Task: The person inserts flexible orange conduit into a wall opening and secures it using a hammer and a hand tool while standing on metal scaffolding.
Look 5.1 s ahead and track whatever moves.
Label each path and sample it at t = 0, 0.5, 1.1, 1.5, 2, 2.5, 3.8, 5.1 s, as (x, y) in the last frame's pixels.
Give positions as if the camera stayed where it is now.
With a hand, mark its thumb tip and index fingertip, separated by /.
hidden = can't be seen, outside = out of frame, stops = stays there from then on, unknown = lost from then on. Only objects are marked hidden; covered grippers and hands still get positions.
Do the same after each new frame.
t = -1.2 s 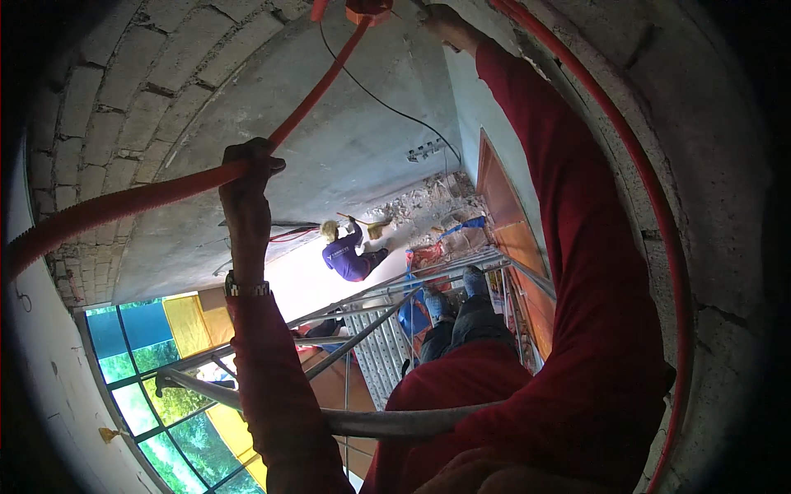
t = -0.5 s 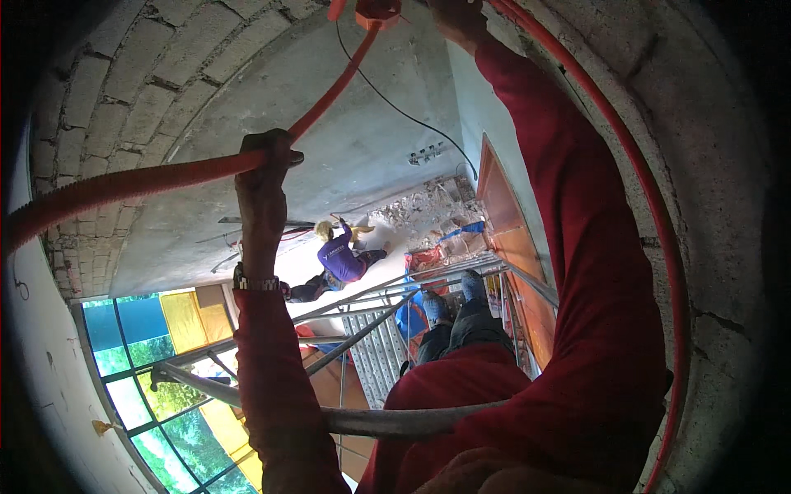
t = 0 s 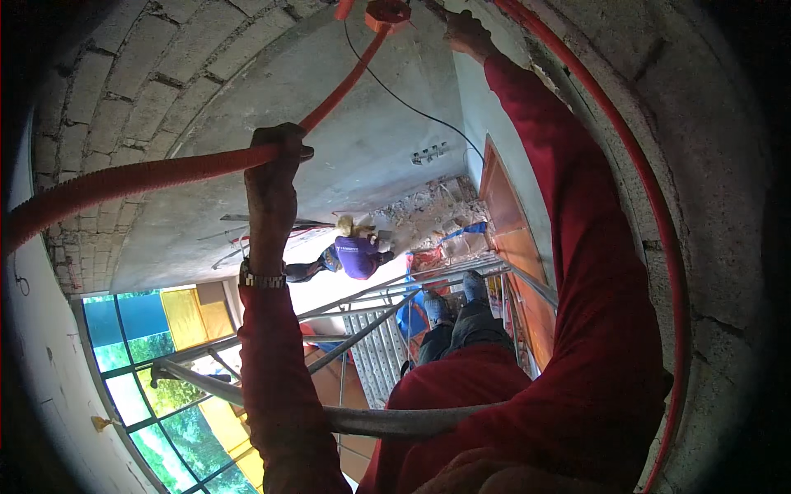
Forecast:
metal pliers: (439, 12) (435, 17) (428, 8) (433, 9) (432, 15) (426, 20) (445, 45) (470, 126)
right hand: (447, 33)/(444, 10) (434, 37)/(444, 36) (437, 23)/(434, 7) (443, 31)/(439, 11) (432, 39)/(437, 32) (431, 42)/(439, 28) (438, 59)/(441, 65) (464, 140)/(467, 144)

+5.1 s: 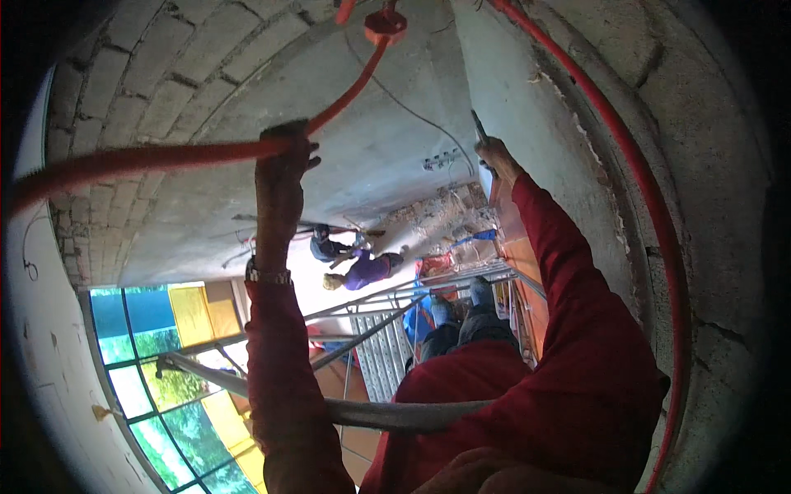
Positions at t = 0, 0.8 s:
orange flexible conduit with junction box: (290, 141) (322, 69)
left hand: (303, 142)/(301, 129) (306, 273)/(300, 259)
right hand: (474, 146)/(477, 150) (506, 236)/(506, 234)

